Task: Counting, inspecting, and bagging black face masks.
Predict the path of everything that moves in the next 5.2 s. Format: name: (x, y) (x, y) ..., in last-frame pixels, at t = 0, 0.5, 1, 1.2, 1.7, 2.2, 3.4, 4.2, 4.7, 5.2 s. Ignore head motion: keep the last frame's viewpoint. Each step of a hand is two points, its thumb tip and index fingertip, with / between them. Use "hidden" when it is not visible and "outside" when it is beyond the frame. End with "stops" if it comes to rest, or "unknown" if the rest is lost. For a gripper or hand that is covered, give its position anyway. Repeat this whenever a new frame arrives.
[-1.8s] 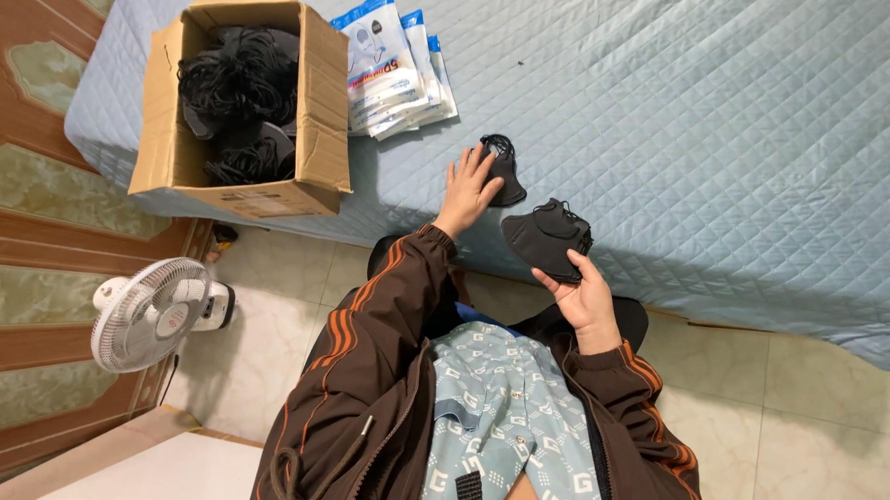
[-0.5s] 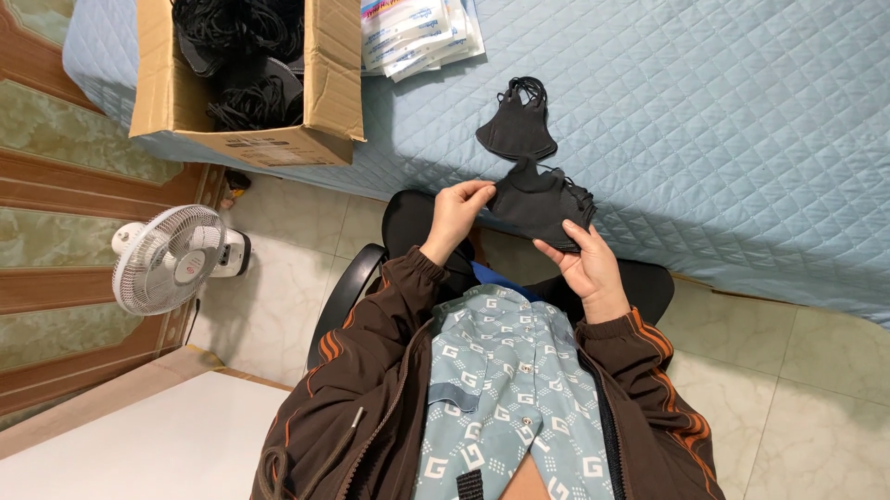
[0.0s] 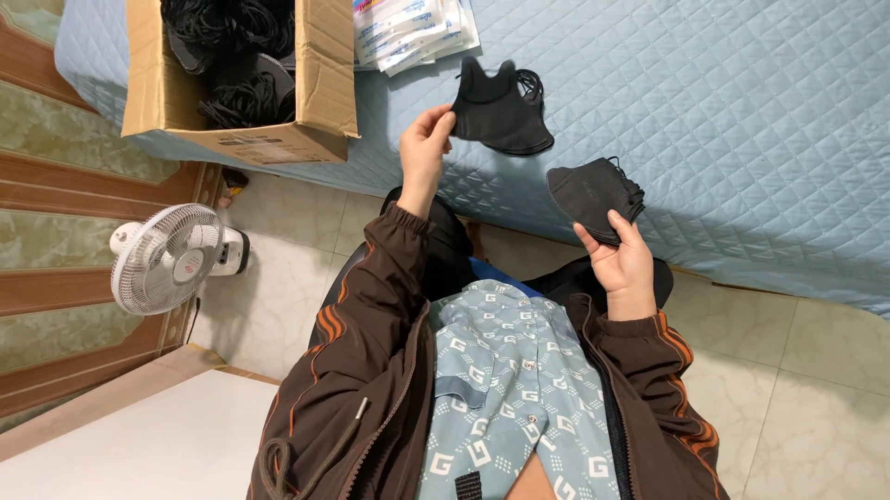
stack of black face masks: (594, 199) (594, 198) (584, 194) (581, 191) (568, 190) (561, 201) (580, 204) (590, 204) (587, 204) (583, 198)
black face mask: (489, 106) (519, 121) (513, 121) (513, 121) (513, 121) (513, 121) (513, 121) hidden hidden hidden
black face mask: (592, 199) (593, 197) (583, 192) (580, 189) (565, 188) (550, 197) (499, 163) (507, 75) (516, 122) (518, 122)
left hand: (451, 116)/(454, 107) (490, 123)/(491, 114) (480, 93)/(449, 62) (464, 80)/(418, 45) (526, 145)/(530, 140) (521, 191)/(516, 175) (473, 165)/(472, 159) (469, 91)/(468, 82) (487, 123)/(484, 117) (548, 143)/(541, 98)
right hand: (612, 213)/(617, 200) (613, 214)/(617, 200) (605, 210)/(603, 198) (601, 209)/(601, 197) (586, 205)/(588, 194) (576, 212)/(577, 203) (596, 214)/(598, 206) (608, 218)/(603, 206) (606, 218)/(598, 205) (599, 213)/(599, 201)

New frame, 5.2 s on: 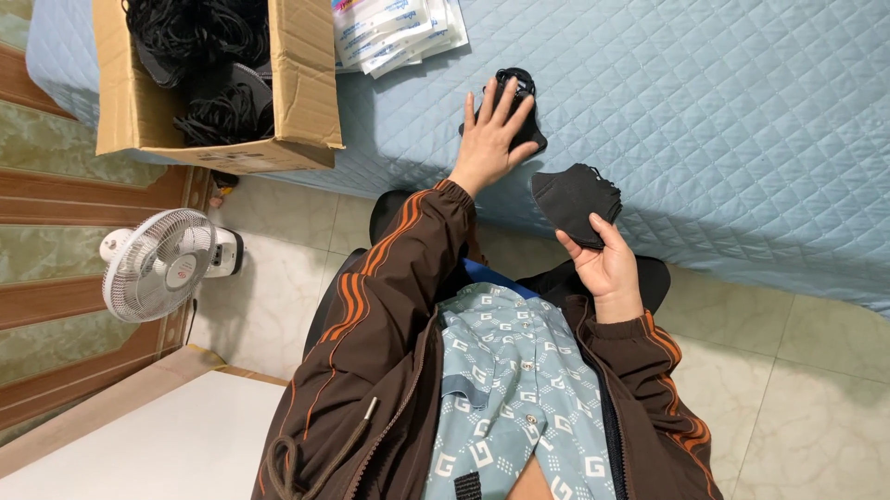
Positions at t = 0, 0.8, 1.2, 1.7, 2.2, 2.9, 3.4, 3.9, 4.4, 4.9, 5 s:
stack of black face masks: (576, 201) (565, 187) (567, 207) (548, 217) (550, 218) (568, 211) (566, 210) (567, 208) (563, 198) (569, 197) (571, 200)
black face mask: (574, 201) (564, 187) (566, 210) (540, 216) (525, 206) (512, 115) (506, 124) stops
left hand: (540, 143)/(533, 96) (540, 156)/(535, 108) (530, 134)/(526, 95) (511, 205)/(505, 188) (495, 192)/(494, 187) (482, 111)/(483, 103) (474, 127)/(472, 113) (513, 130)/(493, 88) (533, 158)/(522, 109) (529, 145)/(521, 106) (524, 134)/(521, 100)
right hand: (593, 217)/(593, 204) (582, 201)/(584, 190) (595, 216)/(582, 212) (565, 226)/(562, 217) (561, 225)/(562, 218) (586, 224)/(585, 212) (584, 224)/(585, 214) (583, 221)/(582, 211) (581, 212)/(580, 201) (599, 207)/(583, 204) (599, 214)/(586, 206)

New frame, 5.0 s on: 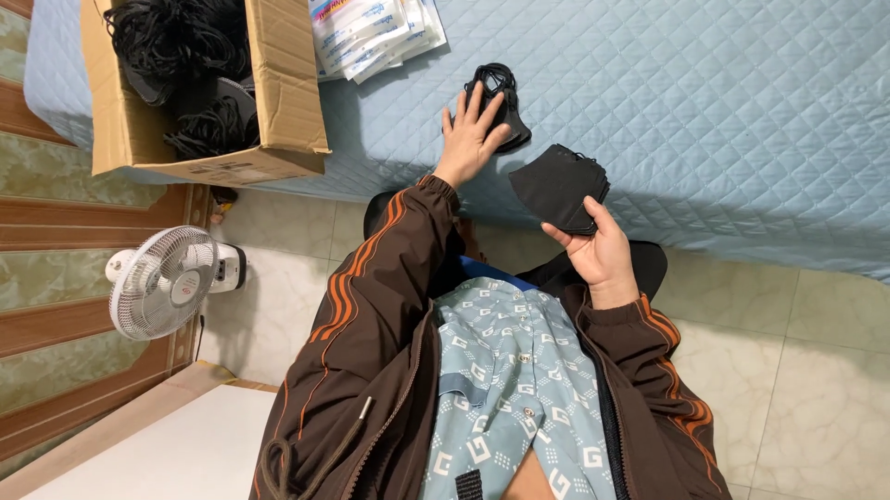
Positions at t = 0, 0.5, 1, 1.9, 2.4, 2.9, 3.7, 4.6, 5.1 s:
stack of black face masks: (559, 187) (554, 196) (543, 207) (560, 199) (560, 200) (557, 196) (544, 182) (556, 192) (557, 197)
black face mask: (558, 187) (545, 194) (520, 198) (496, 103) (489, 117) (494, 117) (494, 117) (494, 117) hidden
black face mask: hidden hidden hidden (558, 199) (559, 200) (555, 195) (543, 182) (545, 186) (504, 135)
left hand: (509, 126)/(504, 94) (521, 189)/(510, 174) (491, 188)/(492, 180) (459, 105)/(462, 97) (457, 120)/(459, 113) (520, 145)/(490, 86) (523, 156)/(499, 99) (517, 183)/(508, 169) (473, 129)/(473, 114)
right hand: (587, 199)/(574, 192) (571, 204)/(566, 196) (556, 208)/(551, 203) (580, 207)/(575, 198) (580, 208)/(573, 198) (576, 206)/(570, 198) (565, 191)/(559, 183) (571, 205)/(568, 194) (580, 208)/(575, 196)

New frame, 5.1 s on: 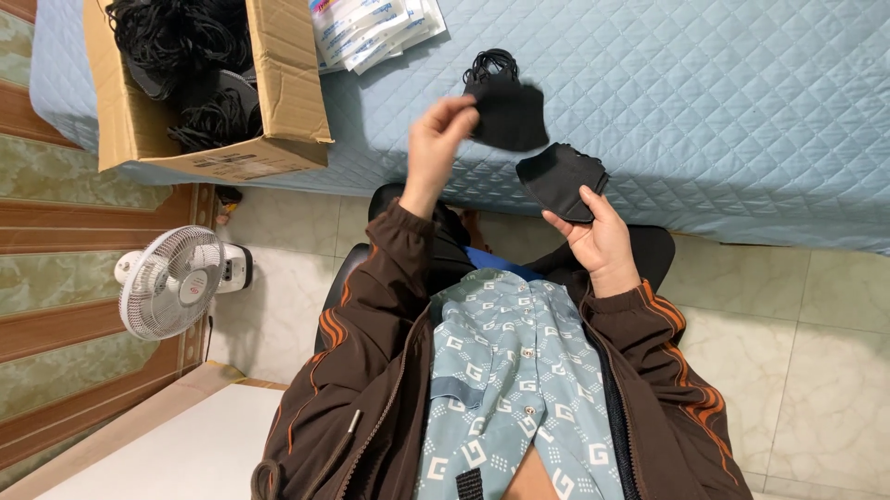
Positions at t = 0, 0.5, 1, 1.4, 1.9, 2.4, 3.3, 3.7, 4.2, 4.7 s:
stack of black face masks: (562, 181) (570, 179) (556, 172) (544, 174) (546, 182) (544, 188) (570, 177) (567, 175) (563, 172) (556, 177)
black face mask: (508, 115) (491, 103) (488, 106) (488, 106) (488, 106) (488, 106) hidden hidden hidden hidden
black face mask: (560, 181) (568, 179) (554, 172) (540, 173) (535, 180) (527, 178) (492, 82) (490, 107) stops
black face mask: hidden hidden hidden hidden hidden hidden (568, 176) (566, 174) (561, 171) (543, 173)
left hand: (475, 111)/(475, 97) (459, 109)/(455, 99) (453, 116)/(452, 110) (489, 138)/(493, 134) (514, 172)/(505, 159) (505, 165)/(503, 167) (455, 90)/(455, 78) (459, 115)/(452, 97) (458, 120)/(439, 103) (512, 164)/(510, 148)
right hand: (585, 190)/(580, 179) (592, 190)/(588, 180) (585, 180)/(575, 177) (571, 179)/(563, 173) (564, 185)/(556, 181) (561, 189)/(553, 182) (592, 188)/(592, 180) (594, 188)/(589, 176) (587, 187)/(584, 176) (577, 181)/(569, 175)

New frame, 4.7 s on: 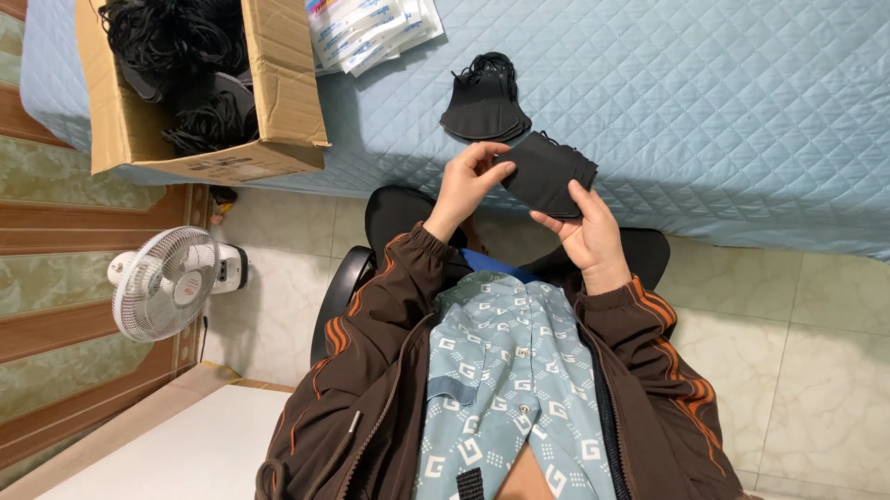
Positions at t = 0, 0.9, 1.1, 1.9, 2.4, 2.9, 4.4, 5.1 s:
stack of black face masks: (555, 178) (578, 170) (576, 170) (564, 165) (564, 169) (576, 165) (568, 173) (565, 182)
black face mask: (542, 174) (487, 105) (488, 106) (479, 102) hidden hidden hidden hidden
black face mask: hidden (575, 169) (574, 168) (543, 155) (527, 111) (488, 106) hidden hidden
black face mask: hidden hidden hidden hidden (563, 169) (575, 165) (493, 97) (493, 115)
left hand: (511, 164)/(509, 148) (454, 111)/(453, 105) (454, 116)/(450, 106) (520, 137)/(517, 132) (495, 115)/(501, 106) (456, 110)/(454, 99) (458, 97)/(458, 92) (460, 114)/(441, 101)
right hand: (576, 182)/(567, 176) (598, 184)/(597, 177) (597, 185)/(597, 178) (582, 176)/(576, 170) (585, 180)/(584, 169) (598, 186)/(602, 168) (592, 183)/(588, 171) (586, 190)/(585, 176)

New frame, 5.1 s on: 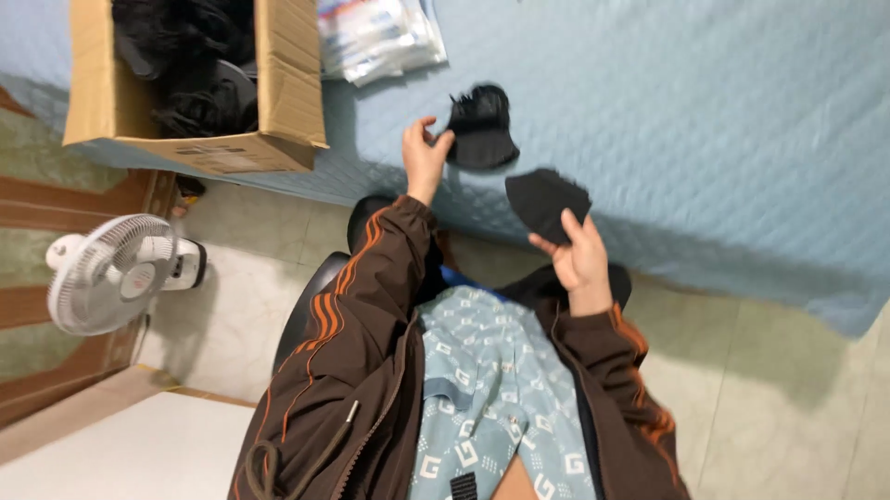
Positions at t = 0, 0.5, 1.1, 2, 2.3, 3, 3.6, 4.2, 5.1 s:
stack of black face masks: (547, 204) (525, 207) (535, 206) (546, 204) (529, 204) (519, 212) (538, 207) (548, 207) (523, 182)
black face mask: (545, 204) (518, 203) (496, 139) (480, 135) (476, 134) (476, 134) hidden hidden hidden
black face mask: hidden hidden (533, 206) (545, 204) (528, 204) (514, 208) (509, 120) (477, 133) (470, 129)
black face mask: hidden hidden hidden hidden hidden hidden (536, 207) (547, 207) (505, 176)
left hand: (450, 134)/(433, 120) (496, 191)/(487, 183) (468, 132)/(466, 124) (455, 138)/(435, 118) (484, 169)/(482, 162) (489, 195)/(484, 195) (460, 124)/(462, 113) (444, 137)/(442, 128) (477, 168)/(474, 166)
right hand: (566, 212)/(565, 199) (540, 210)/(537, 206) (556, 210)/(553, 204) (568, 212)/(567, 207) (550, 212)/(549, 206) (539, 214)/(534, 210) (559, 211)/(555, 203) (570, 214)/(568, 208) (544, 182)/(537, 179)

